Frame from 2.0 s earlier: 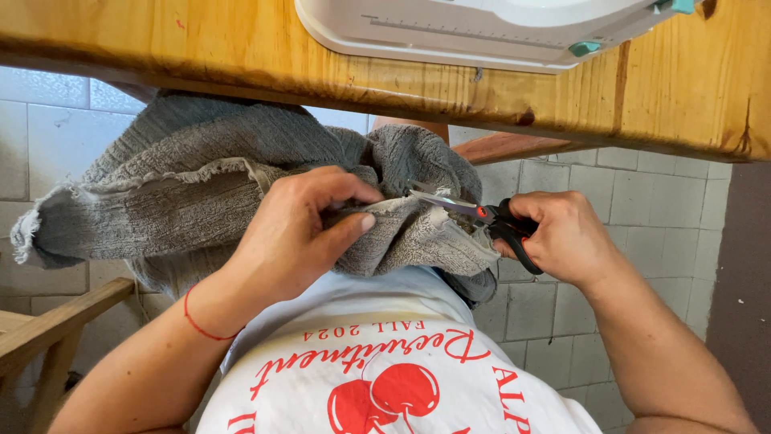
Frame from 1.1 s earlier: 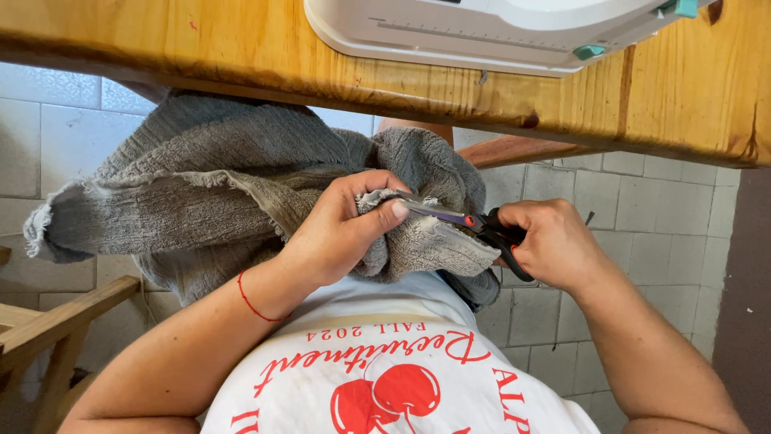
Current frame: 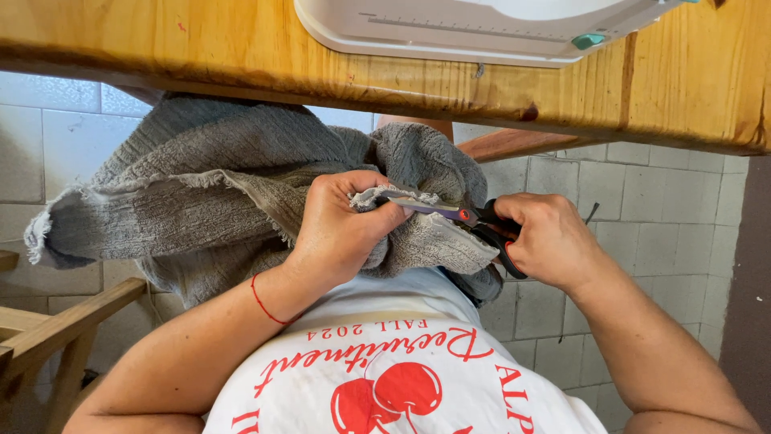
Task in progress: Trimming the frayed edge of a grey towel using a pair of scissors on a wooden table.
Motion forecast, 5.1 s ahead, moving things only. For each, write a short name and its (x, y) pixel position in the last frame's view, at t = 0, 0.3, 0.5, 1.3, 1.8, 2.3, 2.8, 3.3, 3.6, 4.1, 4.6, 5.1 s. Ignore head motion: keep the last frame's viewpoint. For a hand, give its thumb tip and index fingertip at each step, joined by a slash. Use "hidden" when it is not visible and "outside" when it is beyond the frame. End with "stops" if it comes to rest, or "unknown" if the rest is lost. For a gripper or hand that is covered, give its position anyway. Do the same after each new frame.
black and red scissors: (467, 218) (470, 220) (467, 220) (473, 218) (469, 218) (469, 223) (467, 218) (469, 218) (468, 216) (468, 217) (479, 216) (497, 182)
left hand: (406, 205)/(403, 206) (409, 215)/(408, 206) (418, 220)/(419, 208) (397, 214)/(404, 207) (409, 226)/(405, 211) (410, 218)/(405, 209) (416, 219)/(411, 206) (411, 220)/(414, 207) (412, 218)/(414, 208) (415, 225)/(419, 214) (416, 216)/(419, 211) (393, 191)/(396, 181)
right hand: (491, 246)/(511, 231) (493, 252)/(509, 236) (487, 253)/(506, 232) (488, 242)/(512, 229) (475, 253)/(502, 231) (480, 253)/(508, 236) (485, 242)/(517, 232) (481, 245)/(509, 231) (480, 242)/(508, 226) (477, 241)/(509, 222) (467, 273)/(475, 245) (436, 232)/(454, 215)

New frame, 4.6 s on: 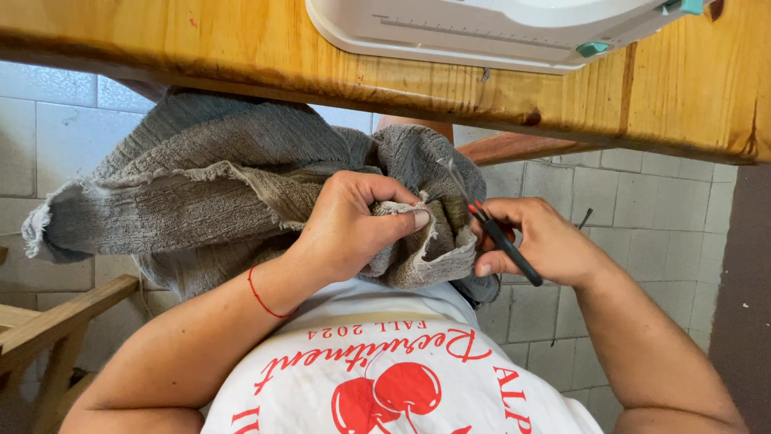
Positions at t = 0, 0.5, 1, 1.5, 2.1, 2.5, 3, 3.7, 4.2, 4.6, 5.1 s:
black and red scissors: (481, 218) (499, 185) (539, 186) (468, 226) (473, 223) (455, 214) (467, 215) (456, 211) (480, 212) (500, 216) (485, 223)
left hand: (420, 216)/(424, 212) (397, 191)/(400, 181) (375, 186)/(378, 203) (412, 205)/(412, 205) (401, 200)/(407, 203) (400, 203)/(406, 204) (391, 199)/(401, 201) (395, 195)/(401, 208) (378, 210)/(387, 199) (328, 200)/(351, 200) (374, 178)/(391, 187)
right hand: (468, 274)/(476, 246) (438, 233)/(456, 217) (478, 240)/(502, 245) (454, 266)/(476, 247) (478, 273)/(503, 242) (460, 267)/(485, 232) (471, 255)/(504, 238) (458, 258)/(486, 227) (482, 249)/(516, 236) (492, 259)/(543, 247) (484, 258)/(515, 249)

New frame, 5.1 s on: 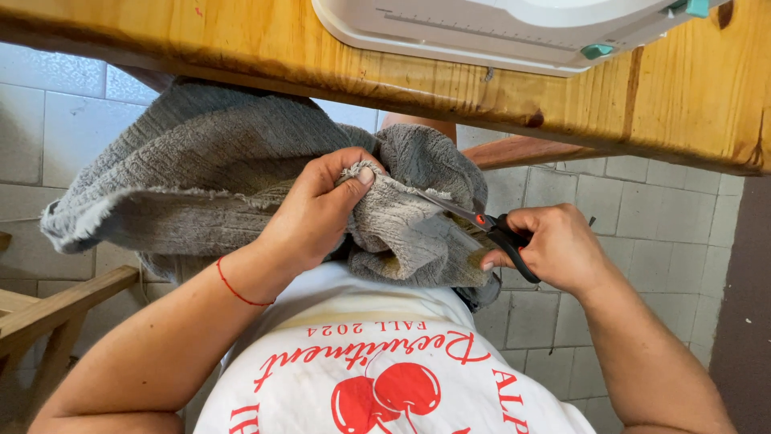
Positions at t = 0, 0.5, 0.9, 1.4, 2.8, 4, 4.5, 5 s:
black and red scissors: (484, 223) (476, 225) (475, 224) (468, 215) (460, 208) (470, 206) (464, 209) (460, 208)
left hand: (374, 173)/(390, 183) (397, 189)/(396, 202) (401, 199)/(401, 205) (398, 191)/(400, 200) (396, 198)/(405, 202) (392, 204)/(396, 196) (397, 203)/(400, 200) (391, 198)/(402, 200)
right hand: (482, 259)/(514, 250) (476, 262)/(506, 251) (477, 265)/(509, 249) (471, 265)/(497, 231) (465, 253)/(494, 225) (472, 246)/(507, 228) (468, 252)/(497, 227) (468, 246)/(498, 227)

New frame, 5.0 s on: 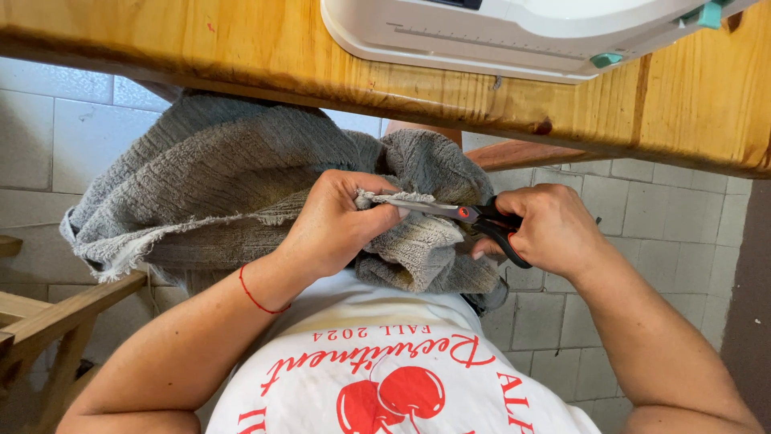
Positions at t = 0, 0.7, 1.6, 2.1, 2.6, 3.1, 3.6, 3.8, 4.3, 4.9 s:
grey frayed towel: (275, 187) (276, 186) (270, 187) (246, 174) (269, 185) stops
black and red scissors: (467, 215) (470, 214) (472, 213) (492, 213) (477, 219) (473, 221) (464, 216) stops
left hand: (399, 207)/(410, 209) (395, 209)/(411, 209) (392, 213)/(404, 201) (332, 190)/(348, 196) (380, 198)/(399, 193) (405, 201)/(397, 202) (405, 203)/(402, 203) (397, 201)/(400, 202) (405, 202)/(406, 205) (403, 205)/(403, 208)
right hand: (476, 252)/(505, 233) (473, 252)/(506, 233) (478, 251)/(510, 231) (489, 253)/(538, 238) (481, 257)/(512, 241) (474, 263)/(505, 244) (468, 266)/(496, 232) (468, 261)/(497, 234) (465, 259)/(500, 231) (469, 253)/(503, 228)

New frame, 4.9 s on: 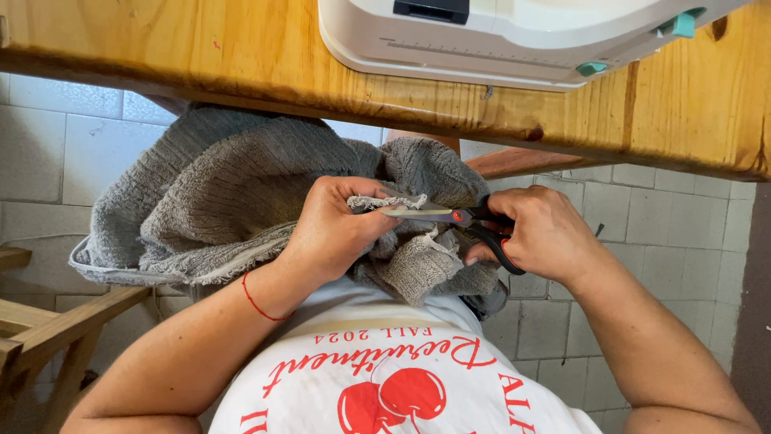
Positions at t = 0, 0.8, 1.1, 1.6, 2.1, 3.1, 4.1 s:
grey frayed towel: (275, 193) (247, 181) (265, 191) (272, 193) (271, 193) (272, 184) (277, 194)
black and red scissors: (461, 218) (476, 215) (474, 218) (463, 221) (467, 215) (483, 211) (468, 222)
left hand: (399, 209)/(400, 213) (338, 215)/(349, 220) (393, 222)/(398, 202) (397, 207)/(399, 218) (394, 211)/(405, 213) (296, 238)/(305, 226) (390, 195)/(391, 206)
right hand: (466, 257)/(499, 232) (480, 254)/(512, 236) (477, 258)/(507, 241) (468, 269)/(494, 236) (474, 255)/(508, 234) (486, 249)/(520, 234) (471, 263)/(502, 248)

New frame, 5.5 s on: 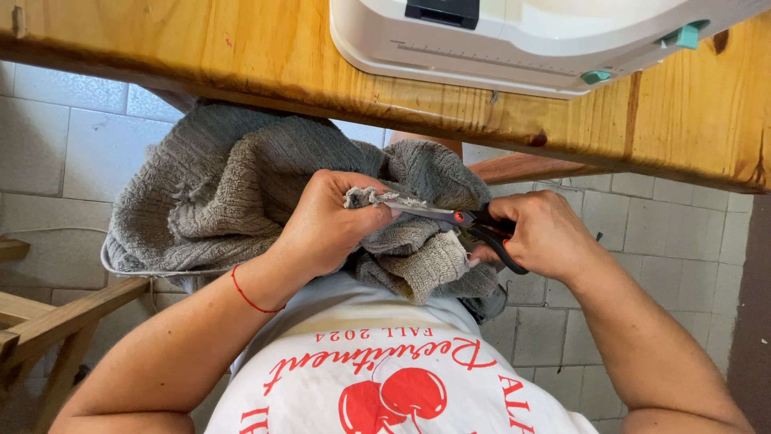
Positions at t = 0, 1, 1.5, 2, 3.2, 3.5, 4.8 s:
black and red scissors: (463, 219) (462, 213) (454, 213) (454, 214) (461, 220) (453, 216) (446, 212)
right hand: (468, 258)/(501, 237) (468, 249)/(502, 233) (461, 252)/(496, 230) (462, 250)/(494, 232) (467, 255)/(501, 238) (465, 257)/(497, 232) (455, 244)/(490, 226)

